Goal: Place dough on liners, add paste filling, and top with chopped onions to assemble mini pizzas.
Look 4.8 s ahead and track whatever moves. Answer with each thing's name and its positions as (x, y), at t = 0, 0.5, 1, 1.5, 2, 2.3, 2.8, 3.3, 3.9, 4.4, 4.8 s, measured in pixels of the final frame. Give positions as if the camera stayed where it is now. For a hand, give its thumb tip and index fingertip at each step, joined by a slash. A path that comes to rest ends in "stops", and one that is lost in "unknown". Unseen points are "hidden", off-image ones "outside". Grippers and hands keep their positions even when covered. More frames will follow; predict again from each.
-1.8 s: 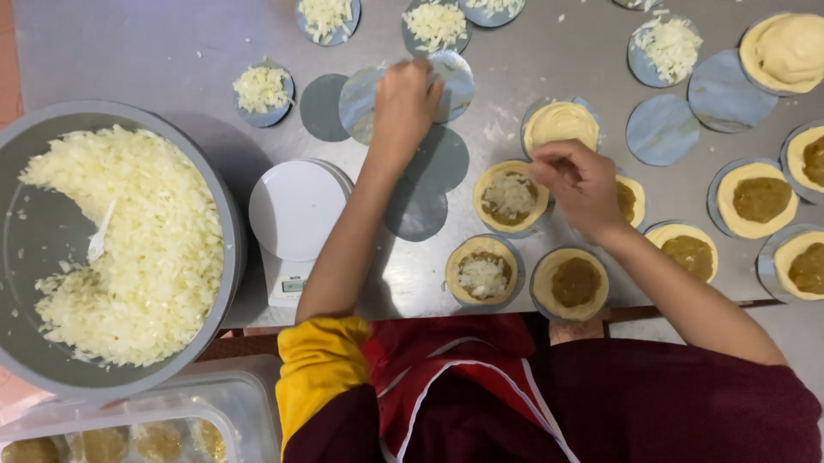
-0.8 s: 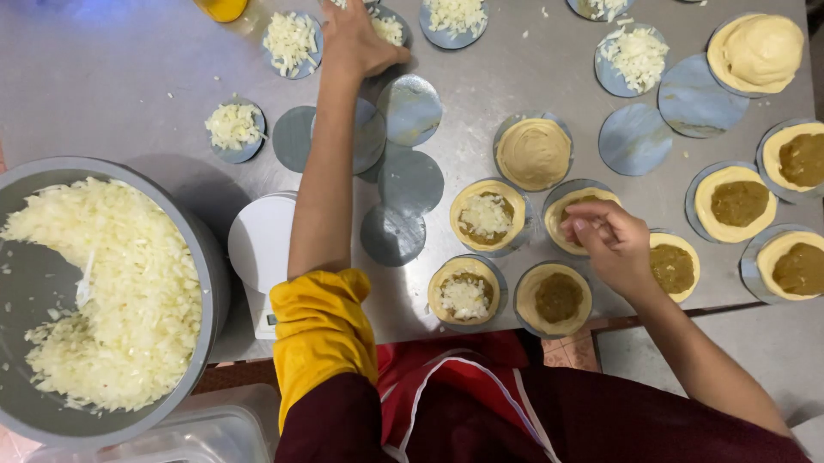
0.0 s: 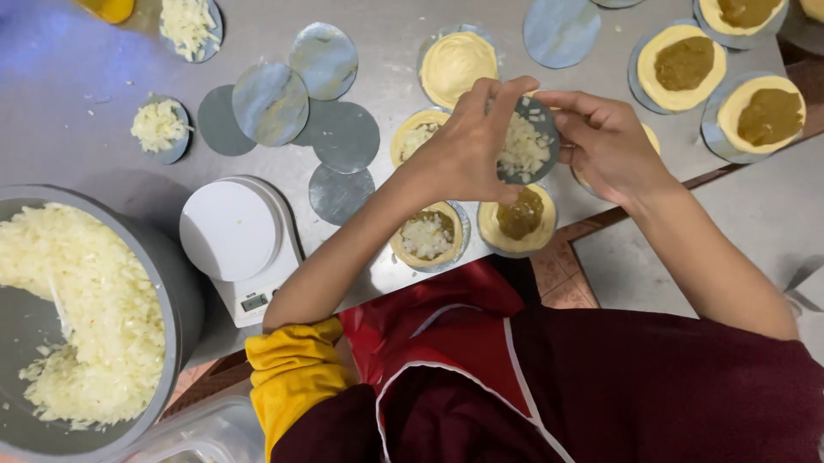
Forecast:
dark gray round liner: (523, 140) (521, 130) (505, 132) (499, 131) (488, 123) (425, 132) (297, 132) stops
portion of chopped onions: (521, 144) (525, 126) (510, 130) hidden hidden hidden hidden (509, 136) (521, 127) stops
left hand: (512, 194)/(530, 81) (488, 136)/(495, 97) (486, 130)/(503, 108) (480, 133)/(510, 109) (460, 134)/(482, 106) (393, 156)/(414, 120) (278, 160)/(281, 134) (257, 152)/(244, 129) outside outside outside
right hand: (560, 113)/(533, 101) (572, 108)/(551, 91) (487, 166)/(485, 94) (493, 143)/(487, 125) (499, 136)/(499, 127) (502, 135)/(501, 128) (500, 132)/(500, 129) (497, 142)/(499, 112) (555, 141)/(520, 119) (569, 124)/(563, 99) (583, 134)/(577, 111)

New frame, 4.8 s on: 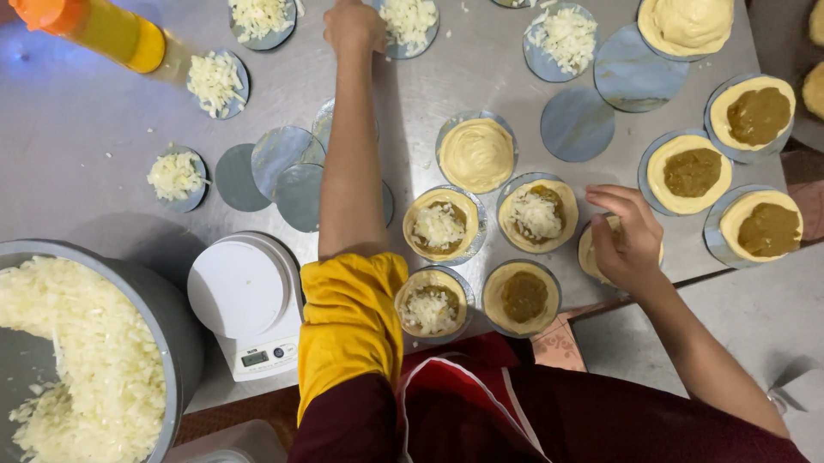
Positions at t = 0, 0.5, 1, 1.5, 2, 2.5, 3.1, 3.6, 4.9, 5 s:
blue marbled round liner: (407, 26) (417, 38) (437, 44) (452, 51) (462, 53) (448, 55) (343, 156) (411, 269) (505, 290) (501, 291)
portion of chopped onions: (408, 21) (418, 34) (439, 40) (456, 50) (473, 45) (455, 51) (349, 159) (419, 284) (506, 298) (503, 299)
left hand: (373, 37)/(361, 16) (394, 69)/(364, 29) (408, 73)/(381, 22) (424, 75)/(407, 5) (465, 85)/(437, 5) (457, 80)/(427, 21) (368, 168)/(341, 72) (416, 241)/(408, 145) (463, 250)/(475, 237) (461, 251)/(472, 238)
right hand: (598, 214)/(594, 195) (602, 213)/(595, 197) (609, 215)/(600, 200) (612, 213)/(601, 200) (615, 213)/(603, 200) (556, 153)/(540, 140) (485, 91)/(480, 90) (524, 270)/(514, 265) (542, 251)/(523, 237) (539, 255)/(523, 240)

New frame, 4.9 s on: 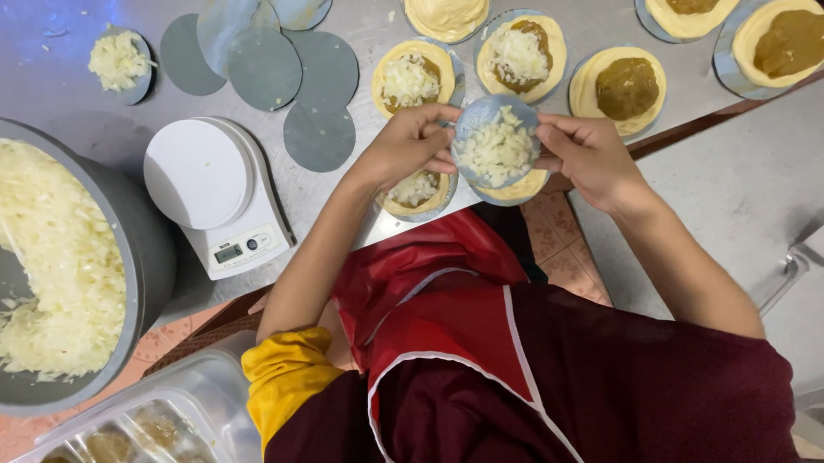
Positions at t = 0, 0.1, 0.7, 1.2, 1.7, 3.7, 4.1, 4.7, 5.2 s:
blue marbled round liner: (496, 141) (492, 143) (489, 147) (496, 141) (496, 141) hidden hidden (289, 3) (289, 3)
portion of chopped onions: (497, 147) (494, 148) (489, 155) (486, 166) hidden (508, 171) (485, 173) (499, 167) (509, 161)
right hand: (544, 128)/(524, 117) (541, 133)/(523, 120) (467, 187)/(469, 122) (466, 182)/(466, 153) (472, 179)/(478, 167) (486, 183)/(493, 155) (471, 192)/(457, 144) (482, 192)/(482, 172) (480, 126)/(468, 116)

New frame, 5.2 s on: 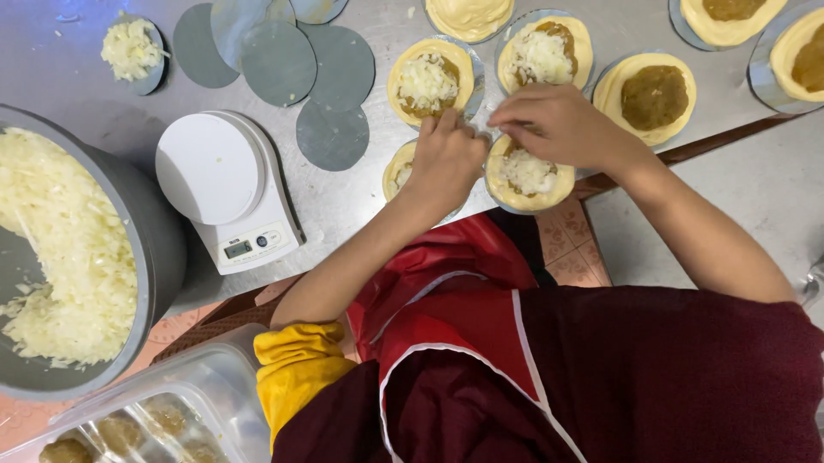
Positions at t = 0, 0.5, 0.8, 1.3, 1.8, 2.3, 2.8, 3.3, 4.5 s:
left hand: (473, 168)/(473, 152) (474, 154)/(479, 153) (488, 164)/(489, 163) (533, 159)/(532, 150) (486, 112)/(494, 106) (477, 112)/(489, 107) (521, 156)/(528, 151) (464, 148)/(469, 138) outside
right hand: (505, 133)/(493, 122) (509, 140)/(501, 134) (531, 138)/(521, 130) (561, 164)/(559, 154) (553, 139)/(542, 112) (586, 141)/(576, 128) (556, 166)/(547, 156) (564, 183)/(532, 172) (631, 141)/(619, 124)

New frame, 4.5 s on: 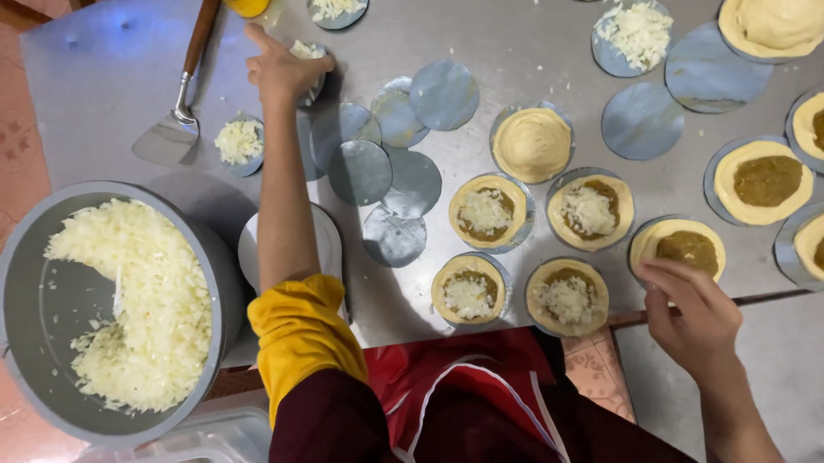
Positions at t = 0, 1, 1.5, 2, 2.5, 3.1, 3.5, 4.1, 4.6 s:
blue marbled round liner: (306, 73) (693, 244) (677, 229) (682, 227) (684, 224) (672, 221) (674, 221) (636, 203) (553, 142)
portion of chopped onions: (306, 57) (690, 242) (675, 226) (680, 226) (683, 224) (659, 229) (675, 239) hidden hidden
left hand: (326, 66)/(238, 27) (658, 288)/(746, 198) (614, 215)/(617, 221) (628, 216)/(646, 211) (641, 214)/(659, 214) (624, 213)/(624, 217) (637, 209)/(657, 214) (608, 208)/(634, 192) (505, 153)/(529, 142)
right hand: (657, 281)/(644, 265) (734, 246)/(716, 217) (734, 243)/(718, 211) (737, 244)/(723, 213) (734, 244)/(727, 214) (628, 254)/(654, 194) (641, 233)/(656, 215) (648, 234)/(662, 229) (648, 233)/(656, 230)

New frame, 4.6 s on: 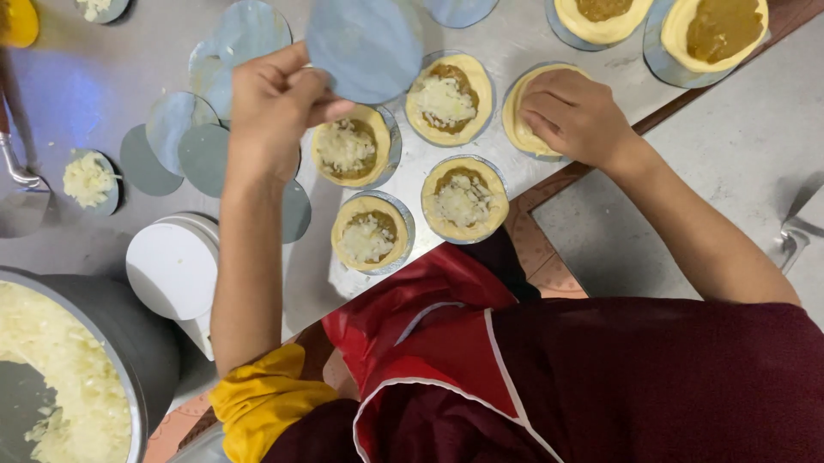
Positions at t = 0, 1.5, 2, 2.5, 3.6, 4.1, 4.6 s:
blue marbled round liner: (364, 45) (129, 56) stops
dark round liner with chopped onions: (100, 6) hidden outside outside (89, 3) outside outside
right hand: (525, 113)/(528, 106) (592, 102)/(579, 103) (612, 115)/(597, 96) (607, 113)/(592, 104) outside outside outside

